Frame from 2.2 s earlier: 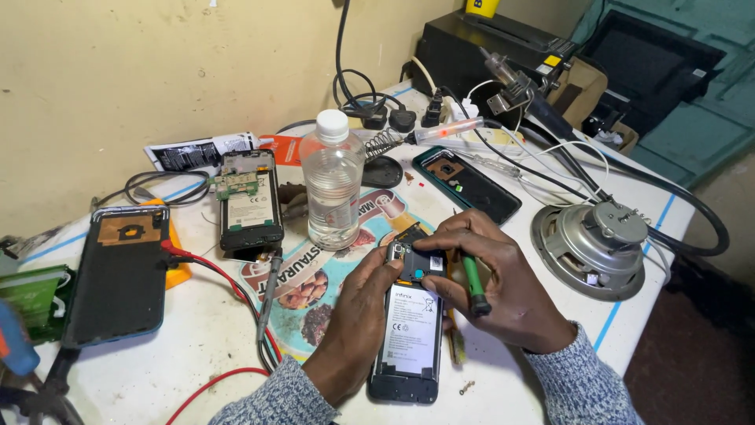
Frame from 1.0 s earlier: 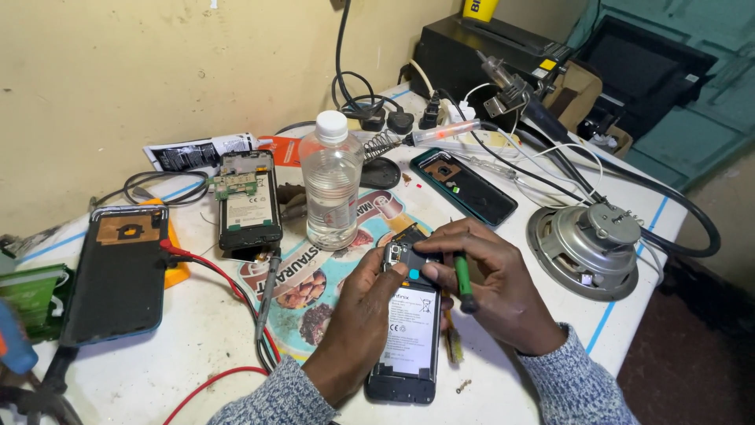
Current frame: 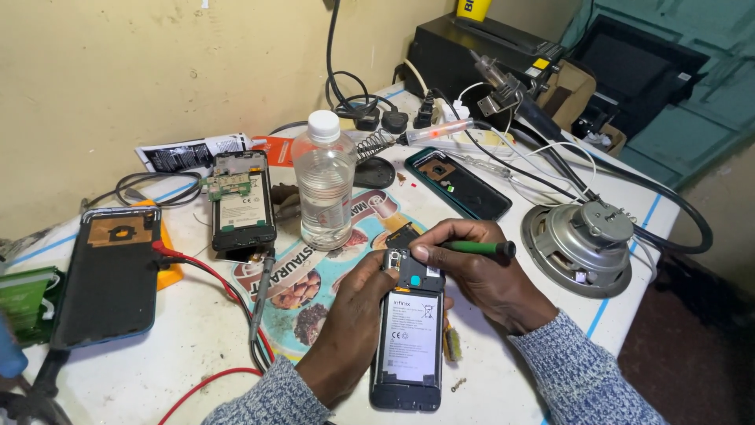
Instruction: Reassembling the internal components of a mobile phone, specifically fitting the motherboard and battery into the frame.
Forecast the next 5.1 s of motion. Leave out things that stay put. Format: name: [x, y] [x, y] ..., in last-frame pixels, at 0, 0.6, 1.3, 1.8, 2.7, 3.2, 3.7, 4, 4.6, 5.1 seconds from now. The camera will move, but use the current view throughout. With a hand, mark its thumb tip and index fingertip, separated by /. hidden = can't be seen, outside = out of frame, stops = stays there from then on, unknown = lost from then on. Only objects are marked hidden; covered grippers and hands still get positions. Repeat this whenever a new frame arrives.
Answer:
opened smartphone with white battery and teal-dotted black board cover: [410, 328] [406, 324] [402, 340] [397, 339] [396, 323] [395, 319] [393, 315] [392, 316] [378, 305] [371, 296]
green precision screwdriver: [464, 246] [464, 261] [471, 262] [472, 268] [552, 210] [474, 195] [413, 182] [415, 184] [442, 193] [467, 249]
left hand: [400, 265]/[422, 259] [401, 260]/[413, 253] [406, 263]/[402, 265] [392, 254]/[399, 267] [419, 270]/[411, 259] [421, 264]/[405, 256] [418, 262]/[409, 257] [417, 262]/[408, 243] [408, 266]/[397, 239] [400, 256]/[391, 233]
right hand: [415, 254]/[414, 248] [421, 278]/[408, 245] [416, 262]/[410, 262] [420, 286]/[412, 255] [525, 180]/[523, 192] [456, 192]/[466, 188] [403, 182]/[404, 176] [406, 184]/[408, 181] [434, 194]/[436, 186] [471, 256]/[466, 241]

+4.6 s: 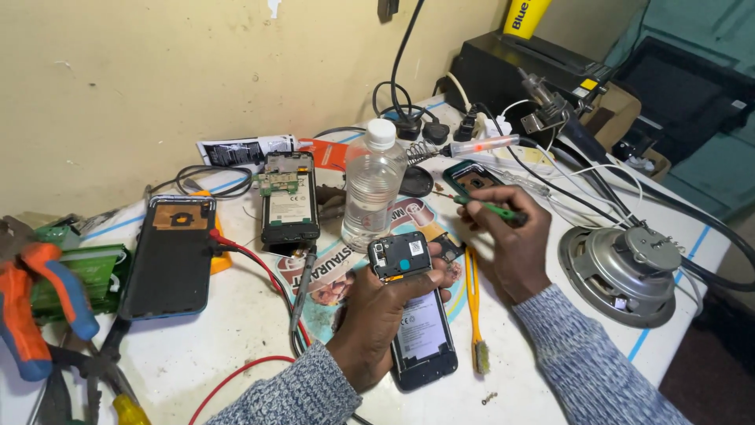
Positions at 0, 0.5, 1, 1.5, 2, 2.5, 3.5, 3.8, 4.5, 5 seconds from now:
green precision screwdriver: [481, 207] [508, 264] [510, 268] [513, 274] [517, 278] [521, 277] [485, 252] [470, 239] [528, 273] [526, 278]
left hand: [447, 276]/[435, 248] [439, 264]/[430, 242] [435, 258]/[433, 241] [437, 262]/[430, 242] [440, 262]/[435, 242] [438, 260]/[435, 242] [442, 263]/[445, 261] [441, 260]/[443, 252] [441, 266]/[438, 245] [446, 272]/[444, 249]
right hand: [474, 207]/[476, 200] [511, 271]/[506, 256] [512, 272]/[505, 258] [511, 276]/[507, 263] [516, 280]/[512, 267] [521, 280]/[515, 267] [467, 247]/[482, 244] [450, 241]/[467, 239] [535, 269]/[541, 270] [532, 276]/[536, 273]

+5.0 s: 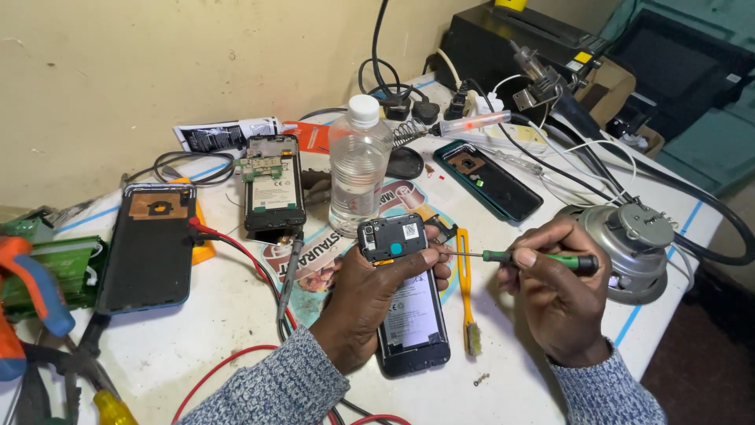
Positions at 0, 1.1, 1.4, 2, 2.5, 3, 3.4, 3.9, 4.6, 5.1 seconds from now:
green precision screwdriver: [519, 259] [519, 271] [521, 271] [528, 257] [493, 237] [484, 232] [506, 238] [514, 258] [517, 262] [522, 262]
left hand: [437, 255]/[435, 232] [437, 253]/[434, 230] [438, 256]/[434, 233] [429, 233]/[440, 232] [416, 230]/[430, 225] [416, 231]/[433, 232] [427, 247]/[434, 229] [433, 257]/[432, 225] [435, 257]/[434, 227] [429, 240]/[434, 224]
right hand: [525, 257]/[529, 254] [516, 268]/[524, 261] [517, 269]/[525, 262] [527, 253]/[531, 249] [478, 225]/[492, 232] [465, 226]/[477, 227] [504, 242]/[508, 229] [516, 263]/[517, 249] [519, 265]/[522, 253] [523, 262]/[527, 251]

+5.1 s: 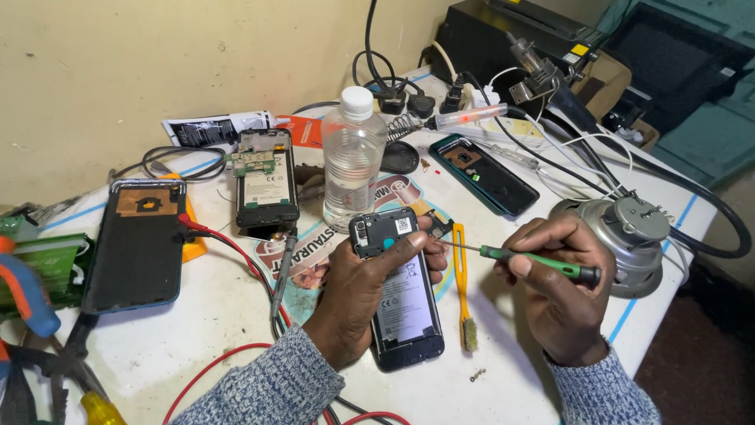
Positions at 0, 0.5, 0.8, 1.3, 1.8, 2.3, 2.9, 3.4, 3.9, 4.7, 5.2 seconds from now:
opened smartphone with white battery and teal-dotted black board cover: [396, 288] [399, 295] [399, 296] [398, 297] [403, 298] [403, 311] [407, 315] [406, 304] [385, 294] stops
green precision screwdriver: [518, 260] [488, 236] [482, 234] [468, 229] [438, 202] [431, 214] [441, 208] [489, 198] [497, 260] [497, 262] [483, 223]
left hand: [424, 237]/[428, 221] [407, 228]/[417, 210] [409, 227]/[415, 207] [409, 230]/[416, 207] [408, 226]/[415, 217] [417, 245]/[402, 220] [417, 243]/[404, 238] [419, 246]/[409, 225] [379, 221]/[418, 216] [400, 243]/[417, 218] [414, 253]/[424, 229]
right hand: [519, 259]/[523, 249] [466, 226]/[485, 228] [461, 226]/[478, 227] [445, 224]/[456, 223] [454, 208]/[435, 194] [427, 205]/[462, 194] [443, 216]/[456, 209] [486, 207]/[489, 186] [487, 249]/[492, 256] [494, 245]/[498, 251] [495, 194]/[486, 208]

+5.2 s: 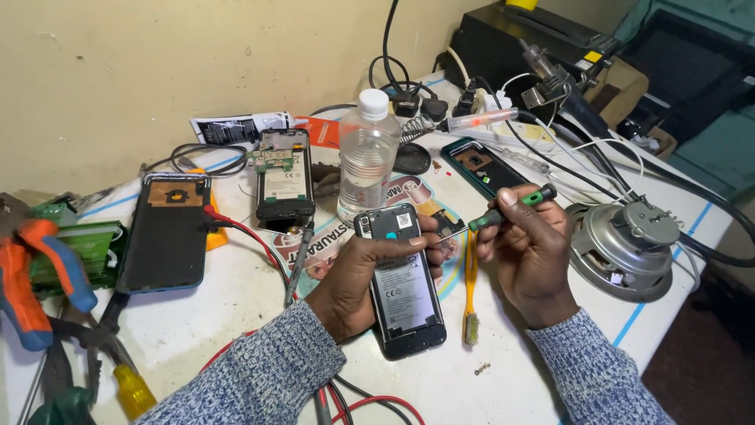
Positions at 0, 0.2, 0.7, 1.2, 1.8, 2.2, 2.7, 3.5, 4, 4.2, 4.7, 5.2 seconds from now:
opened smartphone with white battery and teal-dotted black board cover: [399, 281] [400, 280] [396, 276] [396, 274] [395, 276] [396, 276] [416, 288] [423, 302] stops
green precision screwdriver: [492, 218] [495, 216] [498, 220] [497, 227] [498, 228] [496, 230] [495, 227] [482, 234] [481, 233] [480, 233] [461, 222] [452, 222]
left hand: [425, 245]/[435, 223] [431, 245]/[437, 225] [427, 237]/[429, 220] [422, 231]/[425, 216] [424, 232]/[425, 216] [424, 234]/[425, 216] [437, 275]/[417, 225] [446, 285]/[430, 225] [446, 283]/[430, 223] [447, 276]/[431, 223] [432, 239]/[426, 226] [428, 236]/[421, 226]
right hand: [503, 191]/[495, 204] [505, 192]/[496, 203] [503, 204]/[500, 206] [498, 219]/[498, 211] [500, 218]/[500, 213] [499, 220]/[499, 214] [492, 226]/[497, 217] [488, 233]/[483, 223] [482, 234]/[478, 225] [473, 238]/[476, 227] [462, 215]/[480, 222] [451, 211]/[489, 232]

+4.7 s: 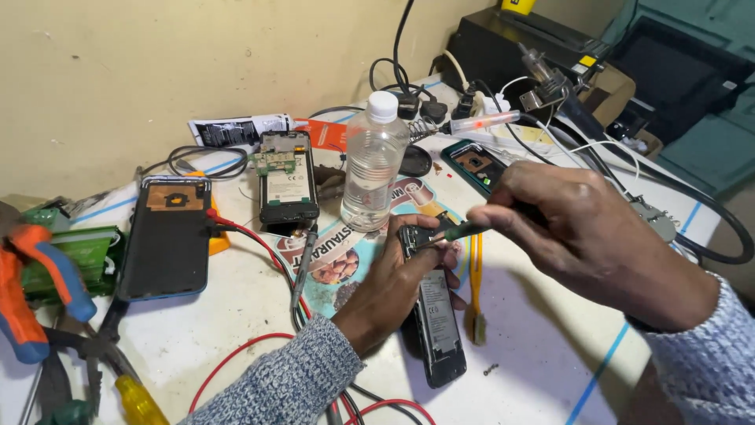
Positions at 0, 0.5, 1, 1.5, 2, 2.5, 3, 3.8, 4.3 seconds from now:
green precision screwdriver: [474, 226] [465, 225] [470, 211] [473, 224] [494, 216] [473, 231] [463, 221] [521, 187] [455, 180]
left hand: [441, 242]/[434, 229] [438, 239]/[428, 230] [436, 244]/[429, 230] [458, 274]/[435, 231] [455, 260]/[434, 236] [457, 256]/[445, 232] [468, 264]/[459, 251] [425, 224]/[463, 251] [450, 237]/[461, 222]
right hand: [477, 218]/[493, 225] [466, 215]/[501, 235] [465, 223]/[455, 223] [468, 217]/[488, 221] [481, 235]/[459, 227] [451, 227]/[452, 240] [443, 227]/[451, 239] [524, 185]/[522, 180] [453, 183]/[444, 170]

